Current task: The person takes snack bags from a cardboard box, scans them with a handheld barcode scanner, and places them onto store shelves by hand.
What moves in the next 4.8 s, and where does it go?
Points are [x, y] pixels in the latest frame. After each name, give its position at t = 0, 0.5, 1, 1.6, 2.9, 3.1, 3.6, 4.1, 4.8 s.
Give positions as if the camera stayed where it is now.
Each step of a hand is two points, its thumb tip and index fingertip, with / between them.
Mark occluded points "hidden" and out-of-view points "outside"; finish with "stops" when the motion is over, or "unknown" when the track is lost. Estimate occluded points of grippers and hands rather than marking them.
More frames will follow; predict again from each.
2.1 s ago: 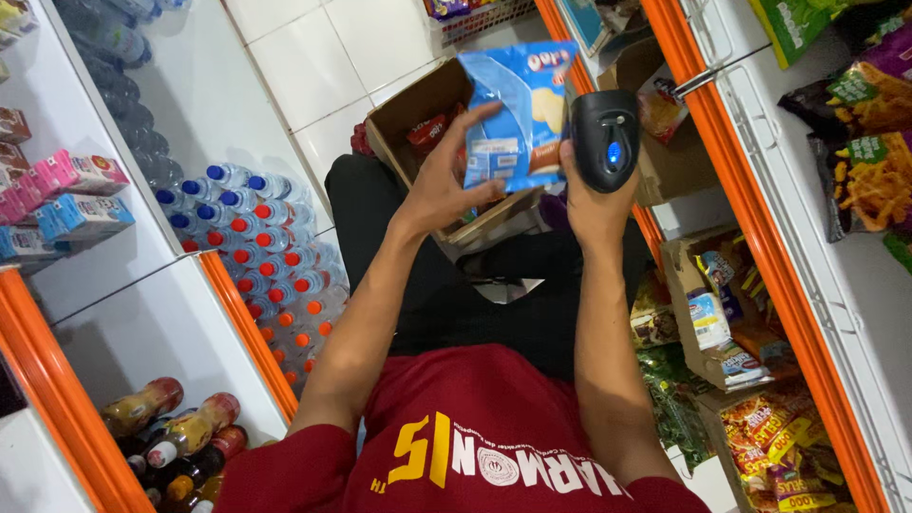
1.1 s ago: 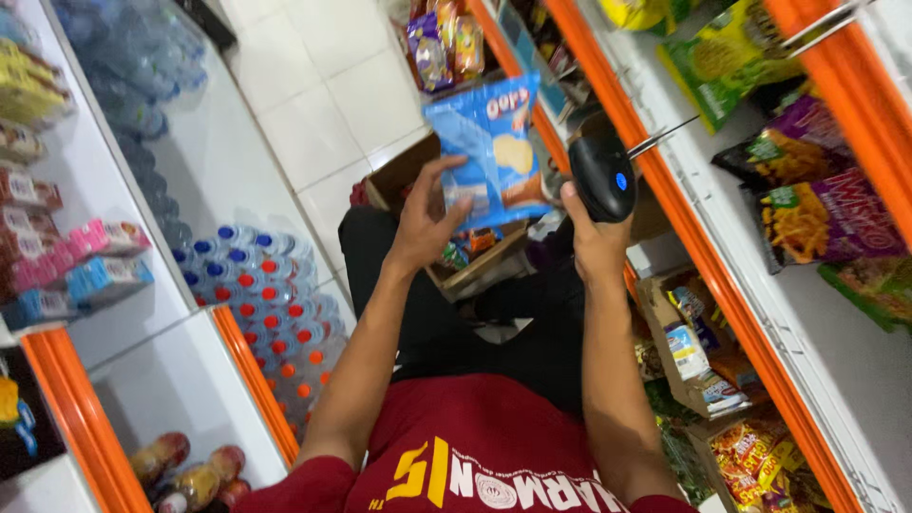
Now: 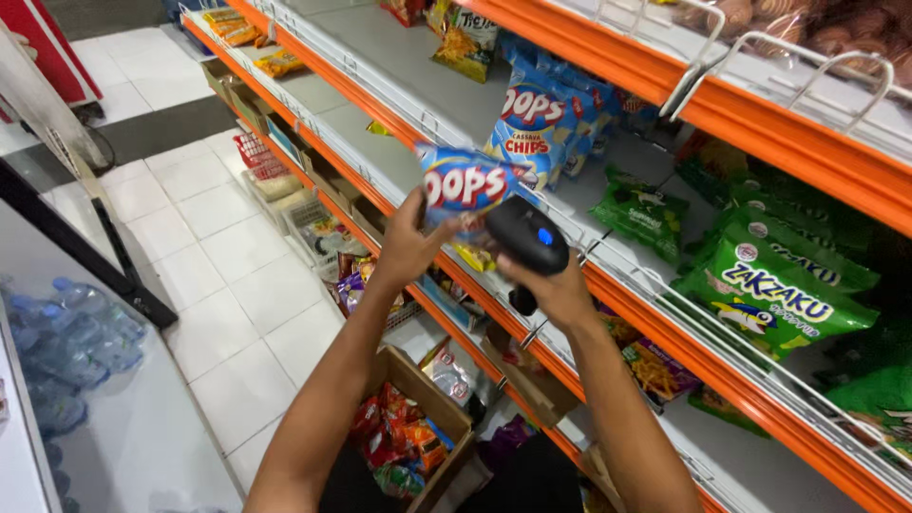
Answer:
black barcode scanner: [527, 239] [561, 165] [558, 177] [538, 190] [460, 450] [461, 452] [463, 453] [467, 462] [471, 464]
blue Oops chips bag: [467, 195] [527, 126] [531, 132] [524, 129] hidden hidden hidden hidden hidden
blue Oops chips bag: hidden hidden hidden hidden [432, 431] [432, 431] [432, 431] [408, 451] [424, 447]
left hand: [459, 222]/[445, 190] [502, 139]/[489, 99] [508, 142]/[502, 127] [505, 148]/[489, 130] [406, 449]/[397, 448] [408, 466]/[401, 464] [424, 475]/[418, 465] [425, 460]/[408, 451] [419, 463]/[415, 463]
right hand: [500, 266]/[502, 242] [534, 172]/[541, 155] [533, 182]/[534, 169] [512, 200]/[515, 191] [447, 462]/[450, 459] [451, 462]/[454, 457] [454, 466]/[458, 460] [457, 474]/[458, 472] [461, 474]/[463, 476]

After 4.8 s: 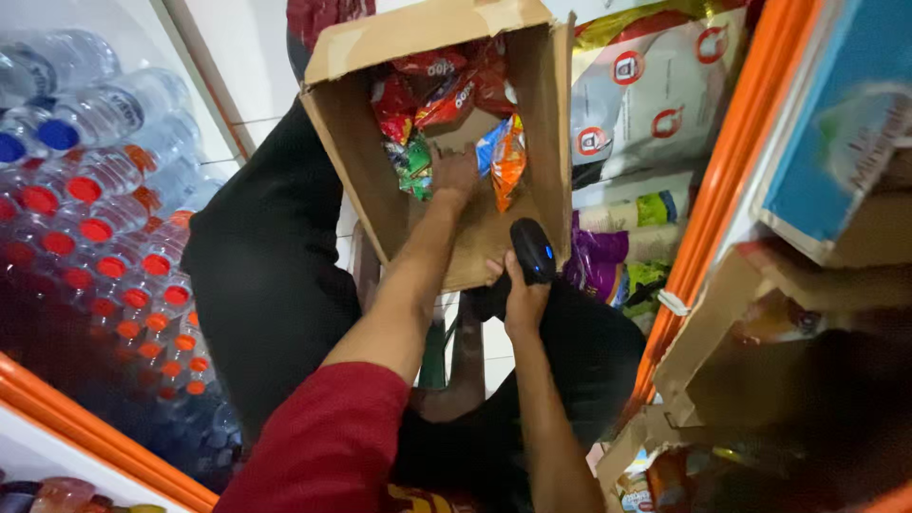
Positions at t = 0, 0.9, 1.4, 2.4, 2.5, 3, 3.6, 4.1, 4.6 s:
black barcode scanner: [532, 251] [595, 347] outside outside outside outside outside outside outside
blue Oops chips bag: [492, 147] [492, 300] outside outside outside outside outside outside outside
left hand: [473, 157]/[468, 149] [467, 337]/[442, 244] outside outside outside outside outside outside outside
right hand: [512, 254]/[511, 249] [536, 343]/[564, 329] outside outside outside outside outside outside outside

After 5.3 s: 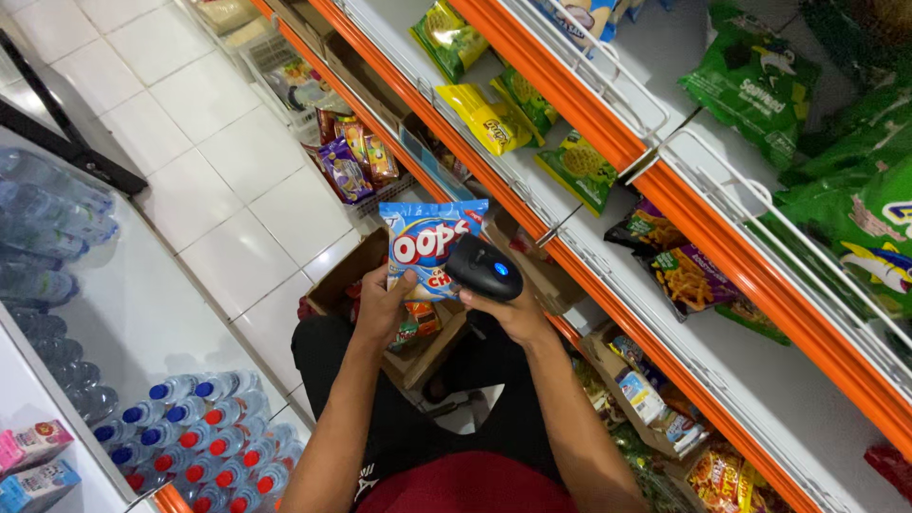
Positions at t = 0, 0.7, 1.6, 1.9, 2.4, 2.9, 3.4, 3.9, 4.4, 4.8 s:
black barcode scanner: [483, 269] [579, 237] [700, 57] [682, 22] [615, 23] [576, 44] [471, 247] [458, 329] stops
blue Oops chips bag: [576, 17] [576, 17] outside hidden hidden hidden hidden hidden hidden hidden
blue Oops chips bag: [430, 249] [531, 180] outside outside outside outside hidden hidden hidden hidden
left hand: [412, 275]/[424, 267] [466, 110]/[457, 70] outside outside outside outside [391, 240]/[382, 228] [404, 333]/[389, 327] [423, 355]/[422, 345] [423, 351]/[415, 342]
right hand: [461, 296]/[465, 262] [538, 260]/[549, 227] [619, 96]/[648, 54] [623, 45]/outside [569, 55]/[589, 15] [535, 69]/[544, 46] [451, 267]/[460, 241] [445, 344]/[450, 340] [451, 337]/[454, 330] [454, 339]/[455, 335]

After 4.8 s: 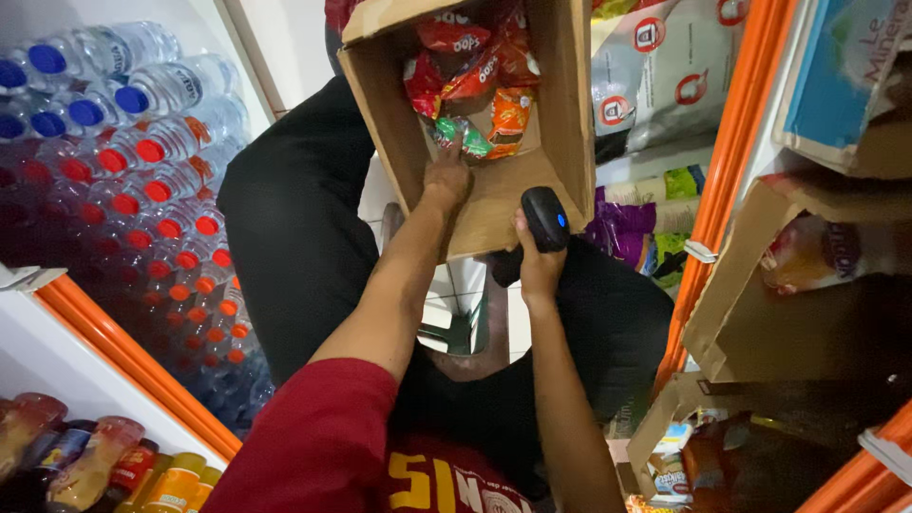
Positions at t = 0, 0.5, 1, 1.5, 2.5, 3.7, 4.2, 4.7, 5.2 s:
black barcode scanner: [544, 219] [548, 222] [615, 231] [649, 338] [629, 371] outside outside outside outside
green Kuda Mas snack bag: [462, 137] [474, 152] [534, 192] [514, 294] [499, 333] outside outside hidden hidden
left hand: [466, 171]/[464, 150] [462, 168]/[462, 161] [484, 197]/[488, 190] [473, 311]/[477, 247] [457, 302]/[433, 214] outside outside unknown
right hand: [519, 224]/[523, 214] [522, 225]/[528, 214] [567, 230]/[587, 222] [555, 324]/[632, 288] [559, 360]/[615, 331] outside outside outside outside

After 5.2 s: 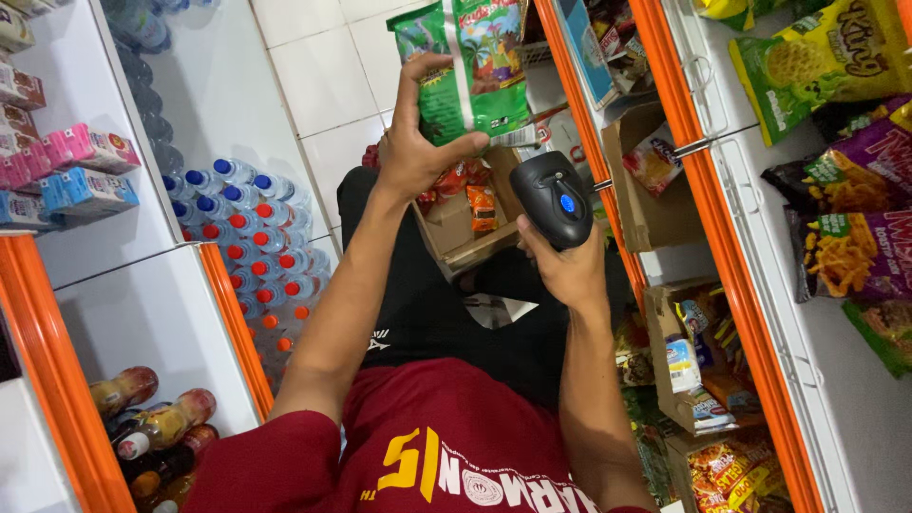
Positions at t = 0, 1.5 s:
black barcode scanner: [551, 200] [680, 184]
green Kuda Mas snack bag: [465, 68] [622, 133]
left hand: [488, 147]/[451, 63] [589, 138]/[598, 104]
right hand: [520, 221]/[525, 224] [636, 208]/[663, 170]

